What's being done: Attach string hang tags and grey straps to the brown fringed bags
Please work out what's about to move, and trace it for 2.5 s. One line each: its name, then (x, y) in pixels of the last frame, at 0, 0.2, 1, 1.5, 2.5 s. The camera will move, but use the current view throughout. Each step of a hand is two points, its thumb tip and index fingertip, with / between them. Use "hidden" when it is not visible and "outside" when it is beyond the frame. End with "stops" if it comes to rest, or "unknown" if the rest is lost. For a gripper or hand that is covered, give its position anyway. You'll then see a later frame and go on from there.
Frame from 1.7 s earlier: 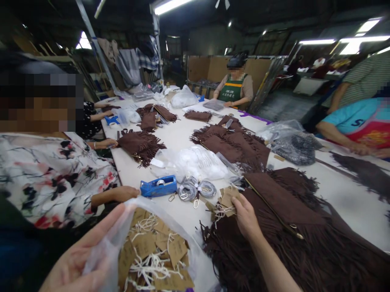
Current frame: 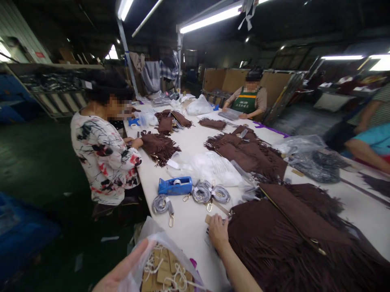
clear plastic bag of hang tags: hidden hidden (166, 253) (201, 223) (207, 227)
right hand: (213, 227)/(210, 218) (201, 219)/(198, 212) (175, 239)/(166, 235) (215, 228)/(210, 214) (239, 275)/(235, 280)

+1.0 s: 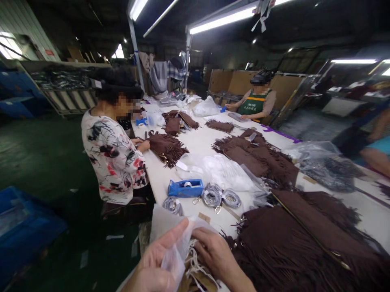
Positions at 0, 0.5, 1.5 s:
clear plastic bag of hang tags: (186, 255) (214, 226) (221, 230)
left hand: (174, 286)/(189, 224) (195, 224)/(204, 207) outside
right hand: (195, 242)/(185, 237) (230, 232)/(224, 217) (257, 282)/(252, 286)

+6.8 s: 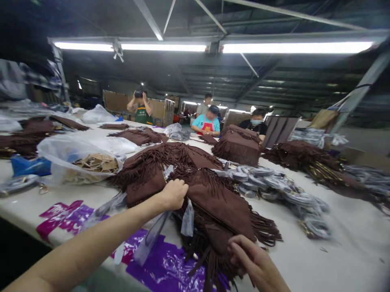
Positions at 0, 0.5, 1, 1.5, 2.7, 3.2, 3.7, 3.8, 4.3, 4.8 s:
brown fringed bag with gold zipper: (216, 207) (221, 203) (219, 218) (217, 208) (226, 210) (233, 210) (236, 208) (236, 208) (249, 214) (243, 211)
left hand: (185, 198)/(188, 194) (188, 189)/(189, 192) (197, 210)/(198, 207) (131, 226)/(132, 226) (129, 220)/(140, 214) (150, 222)/(156, 202) (214, 235)/(216, 247) (231, 233)/(233, 246) (249, 219)/(252, 209) (238, 199)/(233, 204)
right hand: (221, 233)/(219, 241) (202, 205)/(199, 199) unknown

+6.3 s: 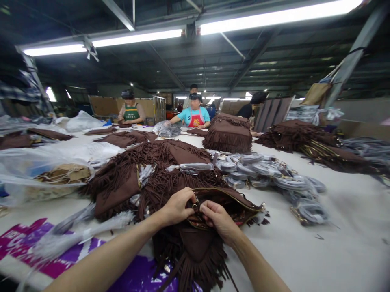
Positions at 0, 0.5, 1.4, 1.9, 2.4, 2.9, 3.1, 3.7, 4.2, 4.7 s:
brown fringed bag with gold zipper: (222, 207) (222, 208) (238, 207) (241, 201) (232, 208) (233, 210) (235, 208) (237, 208) (233, 208) (229, 206)
coiled grey strap with gold clasps: hidden hidden hidden (227, 166) (185, 183) (173, 190) (173, 192) (179, 197) (180, 197) (184, 201)
left hand: (193, 210)/(195, 205) (192, 207)/(194, 206) (210, 199)/(211, 202) (232, 173)/(232, 168) (177, 193)/(187, 191) (190, 195)/(192, 194) (192, 191)/(195, 192) (200, 202)/(207, 203) (203, 190)/(206, 198) (209, 204)/(207, 215)
right hand: (200, 206)/(204, 213) (205, 213)/(208, 221) (204, 204)/(201, 205) (203, 208)/(205, 212) (205, 207)/(205, 216) (207, 208)/(207, 218) (208, 206)/(209, 219) (207, 206)/(211, 220) (212, 206)/(214, 208) (217, 204)/(217, 199)

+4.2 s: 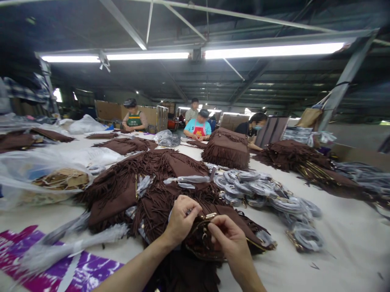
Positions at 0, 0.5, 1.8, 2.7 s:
brown fringed bag with gold zipper: (229, 229) (225, 226) (225, 228) (212, 231)
coiled grey strap with gold clasps: (177, 213) (181, 217) (182, 217) (227, 251)
left hand: (200, 207)/(202, 215) (206, 223)/(203, 234) (204, 234)/(204, 238) (189, 224)/(189, 228)
right hand: (208, 224)/(210, 227) (213, 223)/(213, 218) (212, 231)/(207, 235) (223, 249)/(229, 261)

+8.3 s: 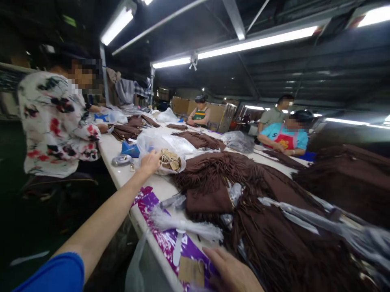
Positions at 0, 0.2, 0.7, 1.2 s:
left hand: (160, 159)/(163, 155) (172, 164)/(177, 158) (219, 270)/(216, 264) (234, 263)/(236, 270)
right hand: (224, 281)/(203, 250) (222, 274)/(209, 253) (244, 259)/(235, 260) (278, 278)/(270, 279)

